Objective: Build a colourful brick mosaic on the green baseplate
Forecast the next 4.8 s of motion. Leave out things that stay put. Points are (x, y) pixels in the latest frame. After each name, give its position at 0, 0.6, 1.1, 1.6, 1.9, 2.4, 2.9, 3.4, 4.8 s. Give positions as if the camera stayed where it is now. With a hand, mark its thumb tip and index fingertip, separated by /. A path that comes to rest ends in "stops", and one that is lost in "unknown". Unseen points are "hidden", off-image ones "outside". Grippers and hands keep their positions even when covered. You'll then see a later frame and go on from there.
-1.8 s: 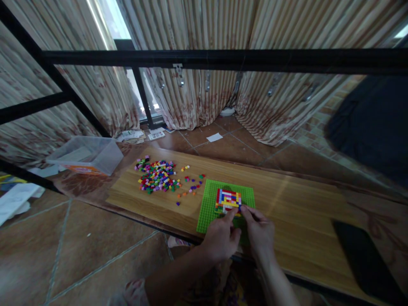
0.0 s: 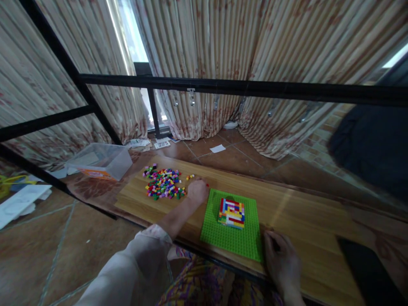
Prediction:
small green brick: hidden (229, 217) (236, 219) (242, 221) (246, 222) (244, 220) (243, 220) (243, 219) hidden
left hand: (205, 187)/(206, 187) (226, 219)/(235, 217) (237, 222)/(242, 223) (242, 225)/(242, 225) (244, 226)/(243, 227) (239, 225)/(242, 227) (239, 229)/(244, 226) (238, 230)/(244, 227) (174, 201)/(178, 196)
right hand: (265, 235)/(264, 234) (266, 233)/(263, 233) (266, 233)/(262, 232) (265, 232)/(261, 232) (263, 229)/(258, 228) (247, 222)/(243, 219) (244, 220)/(243, 220) (242, 219)/(242, 220) unknown

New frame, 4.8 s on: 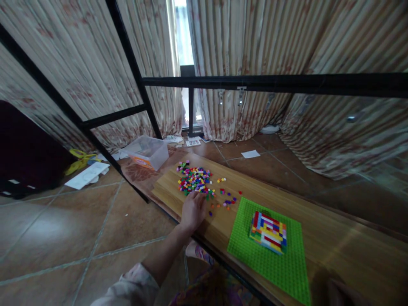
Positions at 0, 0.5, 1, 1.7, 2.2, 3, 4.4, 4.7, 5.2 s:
small red brick: hidden hidden (222, 191) (257, 266) (247, 293) (299, 270) (280, 246) (279, 240) (280, 241)
left hand: (204, 200)/(208, 196) (215, 189)/(219, 190) (222, 194)/(225, 195) (261, 262)/(258, 261) (255, 301)/(245, 294) (217, 201)/(220, 200) (275, 249)/(276, 249) (270, 251)/(281, 241) (270, 251)/(282, 242)

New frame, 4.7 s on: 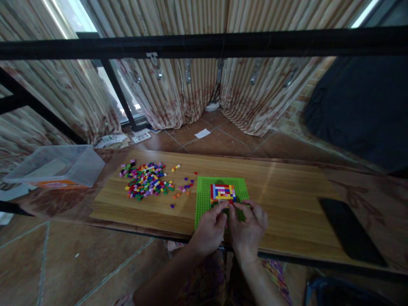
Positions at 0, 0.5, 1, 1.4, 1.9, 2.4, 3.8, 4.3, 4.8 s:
small purple brick: (172, 206) (172, 206) (172, 206) (172, 206) (192, 220) (221, 240) (235, 204) (235, 201) (235, 200)
left hand: (226, 215)/(233, 202) (227, 215)/(234, 202) (229, 217)/(233, 202) (202, 216)/(205, 204) (171, 208)/(174, 208) (222, 236)/(222, 246) (232, 223)/(234, 206) (232, 226)/(234, 205) (219, 220)/(221, 205)
right hand: (233, 205)/(234, 206) (237, 204)/(236, 202) (234, 199)/(234, 198) (242, 202)/(242, 202) (254, 222)/(253, 220) (224, 247)/(219, 238) (240, 206)/(236, 203) (233, 203)/(235, 201) (233, 204)/(235, 200)

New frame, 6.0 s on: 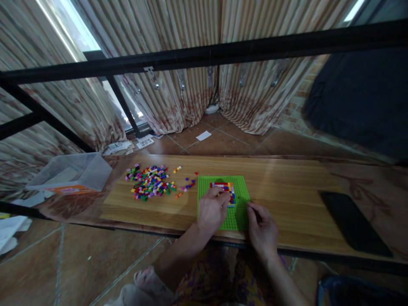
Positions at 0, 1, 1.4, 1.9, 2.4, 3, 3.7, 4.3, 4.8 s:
small orange brick: (178, 196) (178, 196) (178, 196) (178, 196) (178, 196) (178, 197) (211, 204) hidden hidden
left hand: (229, 198)/(232, 199) (228, 198)/(229, 201) (229, 204)/(231, 199) (214, 207)/(221, 192) (175, 202)/(177, 196) (177, 201)/(180, 200) (207, 208)/(212, 206) (230, 201)/(233, 204) (229, 200)/(232, 202)

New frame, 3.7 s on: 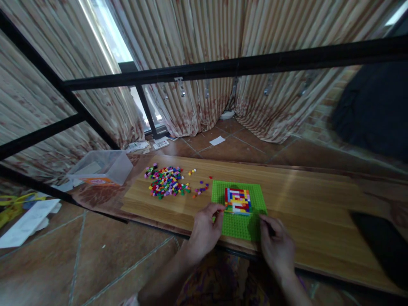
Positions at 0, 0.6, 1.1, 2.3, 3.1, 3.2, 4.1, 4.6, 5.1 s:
left hand: (221, 212)/(227, 211) (245, 209)/(248, 211) (244, 207)/(247, 209) (232, 208)/(237, 201) (194, 198)/(198, 198) (198, 200)/(203, 200) (241, 209)/(245, 200) (243, 209)/(246, 199) (246, 212)/(245, 215)

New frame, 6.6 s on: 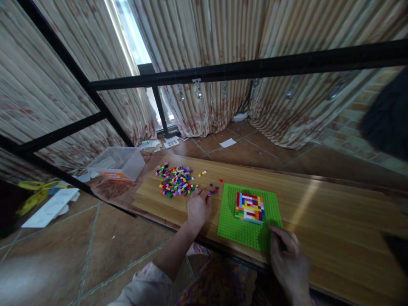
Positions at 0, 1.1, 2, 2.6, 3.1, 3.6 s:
left hand: (208, 197)/(210, 197) (253, 211)/(257, 213) (254, 215)/(255, 217) (224, 203)/(230, 202) (209, 195)/(213, 190) (213, 195)/(217, 194)

